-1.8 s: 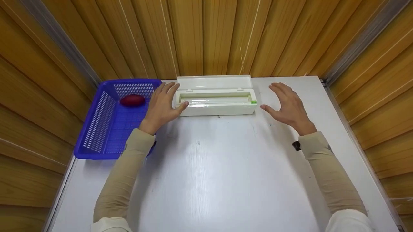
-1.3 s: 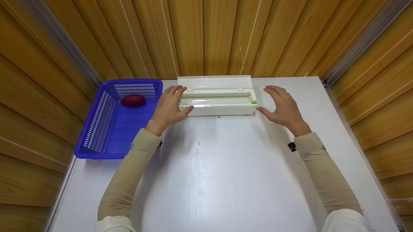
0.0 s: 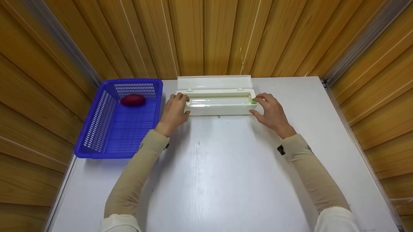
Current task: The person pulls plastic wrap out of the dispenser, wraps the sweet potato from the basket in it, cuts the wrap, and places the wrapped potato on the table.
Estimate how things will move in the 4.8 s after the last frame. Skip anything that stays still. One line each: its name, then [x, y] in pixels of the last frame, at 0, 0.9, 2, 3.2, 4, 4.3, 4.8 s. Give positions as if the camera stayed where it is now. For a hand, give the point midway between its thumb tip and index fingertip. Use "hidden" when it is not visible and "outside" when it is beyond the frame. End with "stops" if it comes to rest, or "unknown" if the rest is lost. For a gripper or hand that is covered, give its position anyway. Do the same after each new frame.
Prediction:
left hand: [192, 107] [190, 108] [189, 108] [188, 107] [187, 101] stops
right hand: [255, 108] [252, 110] [252, 108] [252, 106] [254, 101] stops

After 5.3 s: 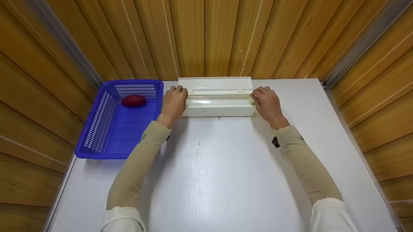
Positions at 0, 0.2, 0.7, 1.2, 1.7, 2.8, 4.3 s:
left hand: [189, 97] [189, 97] [189, 96] [188, 95] [188, 93] [187, 90] [186, 85]
right hand: [255, 98] [255, 97] [255, 97] [256, 96] [256, 94] [258, 91] [260, 85]

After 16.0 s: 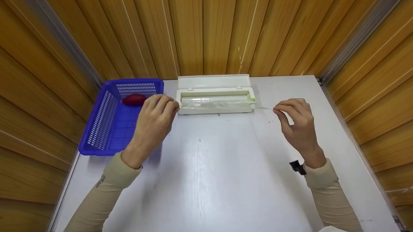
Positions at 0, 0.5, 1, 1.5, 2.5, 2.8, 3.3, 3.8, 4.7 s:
clear plastic wrap sheet: [221, 106] [221, 111] [221, 116] [221, 121] [219, 124] [219, 125] [218, 127] [218, 130] [218, 133]
left hand: [179, 108] [180, 120] [182, 130] [184, 139] [185, 149] [186, 149] [187, 154] [188, 159] [190, 161]
right hand: [278, 112] [277, 123] [276, 134] [274, 143] [266, 149] [264, 150] [262, 155] [260, 159] [256, 163]

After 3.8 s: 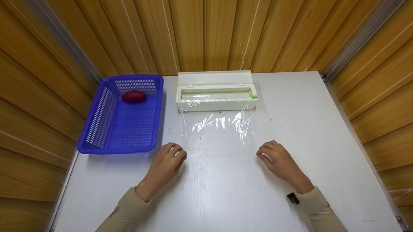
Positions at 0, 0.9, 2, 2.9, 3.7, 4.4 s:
left hand: [188, 158] [190, 159] [184, 161] [179, 162] [176, 146] [170, 131]

